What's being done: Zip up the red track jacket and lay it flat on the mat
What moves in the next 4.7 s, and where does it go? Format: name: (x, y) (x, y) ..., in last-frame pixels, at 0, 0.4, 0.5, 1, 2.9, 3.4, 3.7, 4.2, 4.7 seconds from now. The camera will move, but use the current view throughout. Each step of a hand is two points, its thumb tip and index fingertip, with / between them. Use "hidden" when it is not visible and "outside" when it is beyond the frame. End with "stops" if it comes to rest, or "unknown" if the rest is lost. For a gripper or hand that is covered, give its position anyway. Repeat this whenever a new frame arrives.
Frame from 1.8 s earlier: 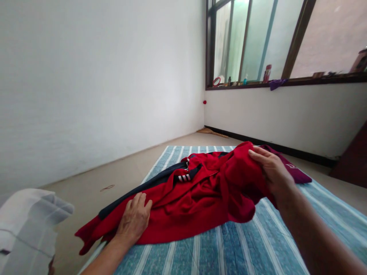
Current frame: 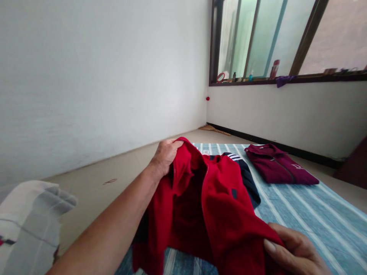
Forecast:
red track jacket with navy sleeves: (201, 206) (212, 213) (210, 215) (205, 206) (212, 212) stops
left hand: (185, 148)/(189, 151) (200, 216)/(202, 204) (193, 224)/(193, 207) (155, 189)/(163, 186) (201, 219)/(194, 231) (193, 254)/(184, 273) (193, 257)/(182, 270) (199, 263)/(192, 272) (205, 259)/outside

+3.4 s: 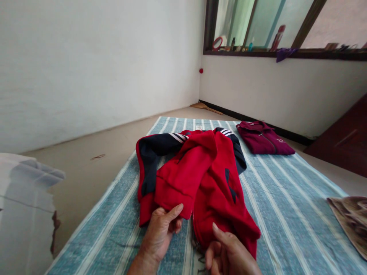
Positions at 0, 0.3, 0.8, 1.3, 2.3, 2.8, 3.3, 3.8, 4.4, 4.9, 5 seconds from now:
red track jacket with navy sleeves: (201, 177) (201, 176) (201, 175) (202, 175) (203, 173) stops
left hand: (186, 206)/(178, 220) (186, 208)/(176, 218) (191, 211)/(185, 219) (196, 209)/(194, 227) (206, 202)/(203, 217) (207, 210)/(201, 237) (206, 221)/(202, 225) (207, 225)/(201, 223) (203, 220)/(200, 221) (205, 228)/(207, 227) (205, 227)/(206, 226)
right hand: (214, 223)/(208, 268) (221, 214)/(215, 255) (219, 220)/(212, 234) (207, 221)/(199, 236) (213, 215)/(208, 230) (206, 215)/(201, 239) (209, 211)/(202, 212) (206, 223)/(208, 220) (204, 216)/(210, 215) (207, 218)/(197, 221) (206, 217)/(198, 220)

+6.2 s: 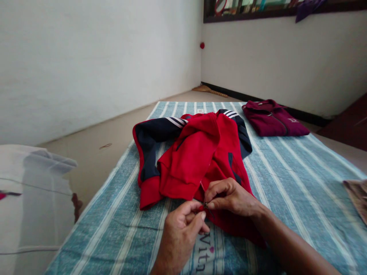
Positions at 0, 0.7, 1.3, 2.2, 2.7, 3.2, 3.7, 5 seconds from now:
left hand: (204, 213)/(205, 210) (204, 212)/(206, 214) (203, 217)/(205, 218) (208, 217)/(210, 214) (206, 213)/(209, 214) (211, 213)/(211, 211) (207, 217)/(206, 224) (212, 211)/(209, 208)
right hand: (207, 209)/(207, 211) (207, 213)/(205, 213) (208, 218)/(204, 217) (209, 215)/(208, 216) (212, 211)/(207, 213) (212, 213)/(208, 209) (211, 217)/(205, 212) (213, 207)/(209, 209)

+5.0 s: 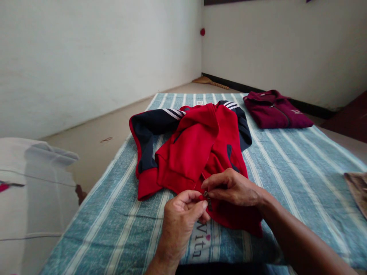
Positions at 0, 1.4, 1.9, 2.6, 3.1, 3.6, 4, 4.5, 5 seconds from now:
left hand: (207, 202)/(205, 199) (201, 213)/(208, 217) (206, 224)/(218, 214) (208, 228)/(219, 221) (211, 231)/(220, 226) (211, 231)/(220, 226) (204, 215)/(211, 215) (206, 215)/(207, 213) (206, 218)/(206, 216)
right hand: (208, 198)/(204, 200) (210, 211)/(211, 215) (221, 213)/(220, 224) (225, 214)/(217, 216) (223, 221)/(219, 221) (220, 228)/(217, 221) (215, 220)/(208, 217) (210, 214)/(209, 221) (207, 217)/(205, 229)

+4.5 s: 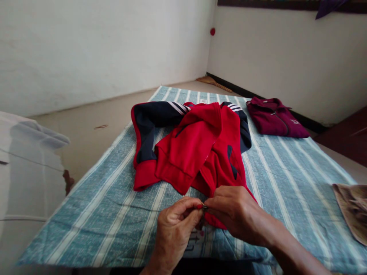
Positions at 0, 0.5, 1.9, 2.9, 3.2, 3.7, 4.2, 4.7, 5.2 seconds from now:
left hand: (203, 211)/(204, 209) (204, 213)/(204, 211) (207, 209)/(202, 204) (198, 208)/(195, 205) (198, 208)/(194, 207) (197, 210)/(195, 208) (201, 213)/(198, 209) (175, 198)/(166, 187) (191, 184)/(185, 191)
right hand: (208, 209)/(206, 216) (205, 212)/(202, 224) (204, 212)/(204, 213) (199, 207)/(198, 214) (198, 207)/(199, 214) (197, 209)/(190, 217) (199, 210)/(199, 218) (198, 211)/(202, 220) (199, 211)/(202, 221)

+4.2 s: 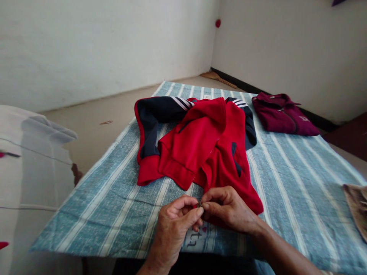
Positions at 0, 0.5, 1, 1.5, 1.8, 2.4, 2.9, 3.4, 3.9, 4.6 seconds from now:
left hand: (203, 209)/(200, 205) (177, 193)/(168, 182) (193, 180)/(187, 187) (198, 187)/(190, 200) (198, 190)/(187, 206) (197, 192)/(187, 207) (197, 192)/(188, 206) (197, 194)/(185, 208) (198, 196)/(185, 210) (192, 199)/(182, 215)
right hand: (201, 206)/(201, 214) (201, 207)/(204, 216) (201, 207)/(204, 217) (201, 206)/(203, 215) (200, 205)/(204, 214) (200, 205)/(203, 214) (199, 203)/(202, 212) (199, 201)/(200, 210) (199, 198)/(201, 208) (194, 198)/(195, 205)

